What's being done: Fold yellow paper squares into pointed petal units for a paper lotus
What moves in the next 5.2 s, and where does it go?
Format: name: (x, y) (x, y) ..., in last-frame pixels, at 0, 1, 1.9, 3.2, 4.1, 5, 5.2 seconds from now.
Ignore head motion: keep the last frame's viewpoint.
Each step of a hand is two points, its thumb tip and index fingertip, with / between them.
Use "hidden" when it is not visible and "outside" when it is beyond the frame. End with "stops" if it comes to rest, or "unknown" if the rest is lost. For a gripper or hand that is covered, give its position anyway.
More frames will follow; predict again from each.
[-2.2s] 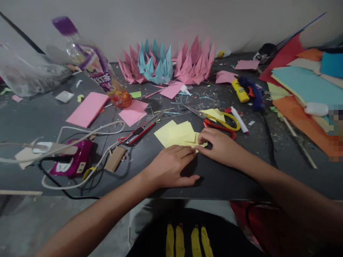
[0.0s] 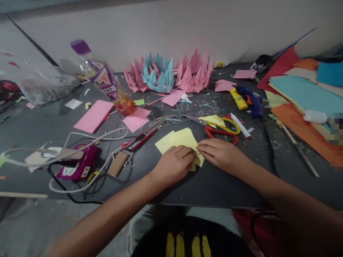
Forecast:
left hand: (193, 161)/(194, 159) (190, 154)/(194, 156) (190, 156)/(195, 150) (189, 160)/(199, 151) stops
right hand: (201, 151)/(195, 152) (201, 151)/(194, 153) (201, 155)/(195, 156) (207, 153)/(200, 154) (207, 152)/(200, 152) (209, 151)/(202, 152) (207, 152)/(204, 155)

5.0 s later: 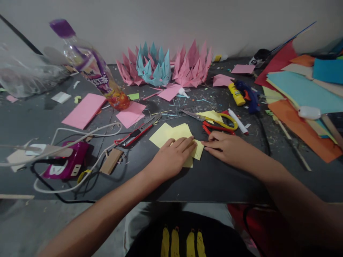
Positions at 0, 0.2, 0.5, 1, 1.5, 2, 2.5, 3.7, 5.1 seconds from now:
left hand: (186, 155)/(196, 145) (189, 155)/(197, 146) (192, 156)/(196, 146) (182, 141)/(189, 127) (188, 139)/(193, 135) (187, 140)/(189, 139) (187, 140)/(187, 140) (186, 139)/(191, 134) (187, 142)/(188, 144)
right hand: (206, 147)/(199, 148) (204, 149)/(201, 151) (203, 146)/(204, 150) (203, 145)/(204, 150) (200, 146)/(195, 141) (200, 147)/(193, 141) (205, 147)/(199, 149) (204, 146)/(201, 146) (202, 141)/(200, 148)

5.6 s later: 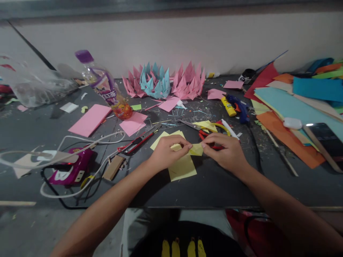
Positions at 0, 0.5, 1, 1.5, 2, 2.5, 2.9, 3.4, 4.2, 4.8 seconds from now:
folded yellow paper piece: (196, 150) (193, 151) (194, 151) (192, 156) (195, 151) (195, 151) (192, 145) (195, 151) (194, 154) (195, 154)
left hand: (192, 148)/(191, 152) (191, 145)/(190, 147) (189, 145)/(190, 149) (190, 150)/(191, 153) (183, 145)/(184, 145) (190, 147)/(190, 152) (187, 139)/(186, 144) (188, 147)/(189, 151) (185, 150)/(187, 152) (195, 151)/(196, 155)
right hand: (202, 145)/(200, 150) (198, 144)/(198, 145) (198, 146)/(197, 144) (195, 149)/(193, 152) (202, 145)/(201, 150) (203, 144)/(202, 148) (199, 145)/(201, 145) (199, 145)/(198, 143) (200, 149)/(198, 155) (201, 149)/(199, 153)

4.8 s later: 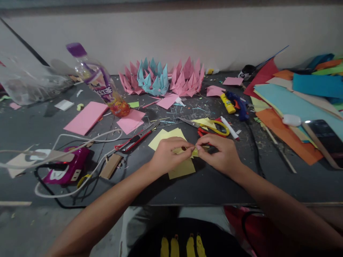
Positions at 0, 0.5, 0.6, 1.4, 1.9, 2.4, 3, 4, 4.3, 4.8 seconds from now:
folded yellow paper piece: (194, 152) (194, 146) (193, 145) (191, 144) (193, 152) (192, 155) (195, 150) (190, 145) (188, 147) (190, 150)
left hand: (193, 148)/(195, 152) (186, 141)/(187, 145) (186, 139)/(186, 142) (185, 138)/(185, 139) (189, 146)/(190, 149) (189, 150)/(190, 152) (190, 145)/(191, 144) (187, 141)/(187, 136) (187, 141)/(188, 135) (188, 144)/(189, 136)
right hand: (200, 147)/(198, 150) (206, 138)/(203, 138) (203, 140)/(199, 136) (197, 142)/(198, 143) (197, 145)/(195, 148) (196, 147)/(193, 151) (200, 143)/(198, 145) (195, 145)/(192, 141) (193, 150)/(191, 142) (198, 143)/(193, 142)

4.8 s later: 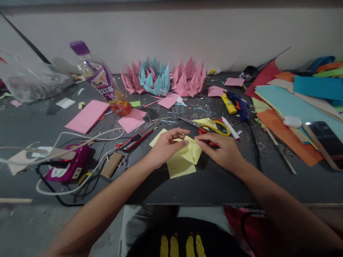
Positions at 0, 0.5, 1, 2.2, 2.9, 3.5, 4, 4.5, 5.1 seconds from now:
folded yellow paper piece: (191, 150) (197, 163) (195, 163) (193, 164) (194, 164) (194, 165) (194, 164) (192, 164) (191, 157)
left hand: (189, 143)/(191, 135) (188, 154)/(189, 156) (188, 154)/(189, 154) (186, 156)/(187, 157) (186, 155)/(183, 157) (187, 159)/(184, 157) (188, 158)/(186, 158) (187, 159)/(187, 153) (180, 156)/(182, 154)
right hand: (199, 143)/(194, 141) (194, 149)/(193, 150) (196, 152)/(190, 155) (198, 155)/(194, 158) (198, 154)/(194, 160) (196, 157)/(191, 156) (201, 154)/(203, 161) (197, 156)/(191, 153) (191, 170)/(191, 157)

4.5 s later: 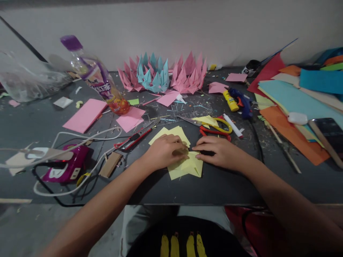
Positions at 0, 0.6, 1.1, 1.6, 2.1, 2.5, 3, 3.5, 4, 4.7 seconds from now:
folded yellow paper piece: (192, 163) (191, 157) (189, 149) (189, 149) (188, 148) stops
left hand: (187, 158)/(186, 152) (180, 156)/(182, 154) (185, 158)/(184, 152) (182, 155)/(190, 146) (179, 153)/(181, 155) (180, 163)/(183, 162) (182, 165)/(187, 160) stops
right hand: (197, 155)/(191, 152) (191, 170)/(191, 157) (197, 155)/(190, 156) (191, 155)/(186, 150) (197, 151)/(193, 154) (198, 152)/(194, 156) (193, 149)/(193, 150) stops

